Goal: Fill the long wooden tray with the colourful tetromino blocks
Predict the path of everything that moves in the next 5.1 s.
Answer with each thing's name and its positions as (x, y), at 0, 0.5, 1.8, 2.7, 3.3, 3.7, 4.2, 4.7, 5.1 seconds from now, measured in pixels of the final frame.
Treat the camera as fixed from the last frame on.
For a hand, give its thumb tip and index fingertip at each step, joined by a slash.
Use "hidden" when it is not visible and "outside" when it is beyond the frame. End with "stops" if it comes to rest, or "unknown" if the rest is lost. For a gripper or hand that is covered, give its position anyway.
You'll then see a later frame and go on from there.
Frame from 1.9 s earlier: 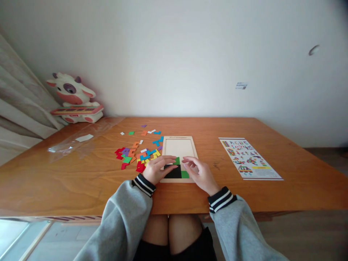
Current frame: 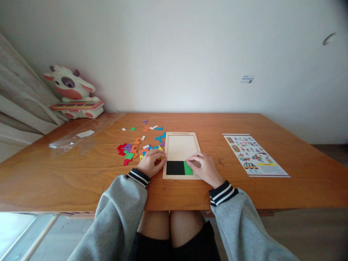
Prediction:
green square block: (129, 156) hidden (189, 160) (193, 170) (192, 170) (195, 172) stops
left hand: (166, 158)/(166, 159) (146, 149)/(145, 146) (189, 169)/(190, 161) (188, 177)/(192, 167) (188, 176)/(191, 169) (188, 176)/(191, 169) (188, 176)/(191, 169) (168, 163)/(171, 158) (133, 149)/(132, 144)
right hand: (187, 162)/(186, 162) (190, 160)/(187, 160) (190, 162)/(188, 158) (193, 166)/(192, 166) (194, 167)/(192, 165) (195, 165)/(192, 165) (203, 158)/(198, 156) (201, 160)/(197, 159) (200, 161)/(196, 159)

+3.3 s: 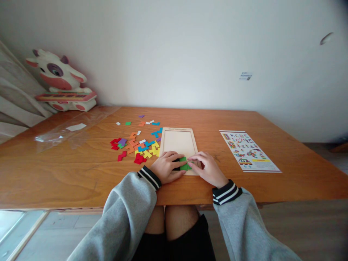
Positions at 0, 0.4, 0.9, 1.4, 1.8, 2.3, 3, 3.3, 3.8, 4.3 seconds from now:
left hand: (184, 171)/(188, 164) (184, 171)/(187, 164) (184, 171)/(187, 164) (164, 158)/(168, 154) (127, 144)/(126, 139) (139, 150)/(143, 146) (151, 159)/(152, 153) (167, 172)/(167, 155) (169, 177)/(168, 156) (170, 176)/(169, 156)
right hand: (190, 162)/(188, 161) (191, 161)/(188, 160) (199, 154)/(194, 152) (198, 156)/(193, 155) stops

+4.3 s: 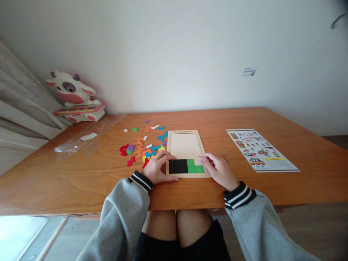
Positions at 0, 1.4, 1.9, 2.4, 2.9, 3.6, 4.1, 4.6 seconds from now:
black straight bar block: (171, 167) (167, 159) hidden hidden hidden (166, 160) (206, 147) (205, 150)
left hand: (178, 179)/(176, 159) (166, 162)/(169, 157) (166, 162)/(170, 157) (166, 162)/(170, 157) (162, 148)/(163, 145) (162, 149)/(165, 144) (130, 152)/(128, 151) (131, 152)/(129, 148)
right hand: (204, 158)/(199, 158) (204, 167)/(199, 165) (204, 167)/(198, 163) (204, 168)/(194, 165) (193, 165)/(189, 163) (176, 165)/(172, 164) (212, 152)/(212, 150) (212, 153)/(211, 152)

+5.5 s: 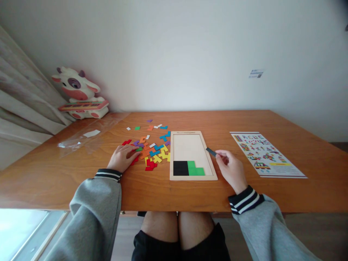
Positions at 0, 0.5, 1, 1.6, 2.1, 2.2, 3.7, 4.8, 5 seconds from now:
green square block: (139, 149) (140, 146) (141, 144) (144, 147) (152, 146) (160, 149) (197, 164) stops
left hand: (140, 152)/(139, 148) (141, 150)/(140, 145) (142, 146)/(140, 143) (147, 148)/(142, 145) (154, 147)/(154, 146) (161, 151)/(161, 149) (193, 169)/(196, 168) (138, 134)/(138, 129) (141, 134)/(139, 128)
right hand: (217, 155)/(216, 154) (218, 158)/(217, 155) (218, 156)/(218, 153) (217, 155)/(218, 152) (213, 155)/(213, 152) (211, 157)/(209, 154) (203, 164)/(196, 162) (209, 157)/(207, 158) (209, 152)/(207, 154)

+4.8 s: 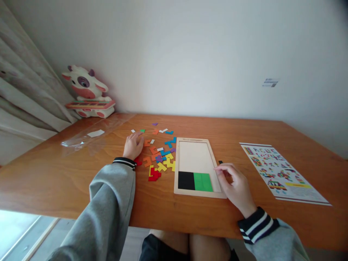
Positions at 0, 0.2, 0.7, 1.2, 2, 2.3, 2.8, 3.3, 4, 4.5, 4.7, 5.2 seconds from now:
green square block: (142, 130) (142, 130) (142, 130) (141, 138) (145, 140) (150, 138) (169, 155) (202, 171) (215, 171) (215, 179) (214, 180) (218, 188)
left hand: (143, 137)/(144, 133) (147, 137)/(144, 131) (148, 137)/(145, 132) (145, 141)/(145, 143) (146, 142)/(145, 136) (149, 139)/(151, 137) (166, 158)/(169, 155) (194, 171)/(197, 170) (193, 167)/(196, 165) (192, 169)/(193, 171) (190, 167)/(190, 168) (187, 164)/(187, 166)
right hand: (220, 171)/(217, 171) (219, 165)/(217, 166) (220, 162)/(217, 163) (222, 162)/(219, 163) (222, 162)/(220, 162) (222, 162)/(219, 161) (219, 164)/(219, 160) (212, 173)/(209, 167) (215, 171)/(213, 168) (214, 176)/(211, 176) stops

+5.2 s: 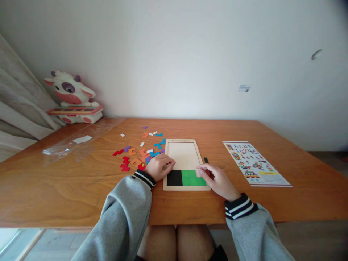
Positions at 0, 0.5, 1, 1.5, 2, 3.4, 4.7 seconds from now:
left hand: (174, 163)/(175, 165) (173, 165)/(173, 167) (174, 166)/(174, 169) (162, 155)/(163, 152) (151, 158)/(147, 148) (159, 168)/(163, 163) (153, 157)/(154, 152)
right hand: (200, 171)/(197, 170) (201, 172)/(196, 167) (201, 173)/(196, 169) (199, 167)/(195, 165) (203, 163)/(201, 161) stops

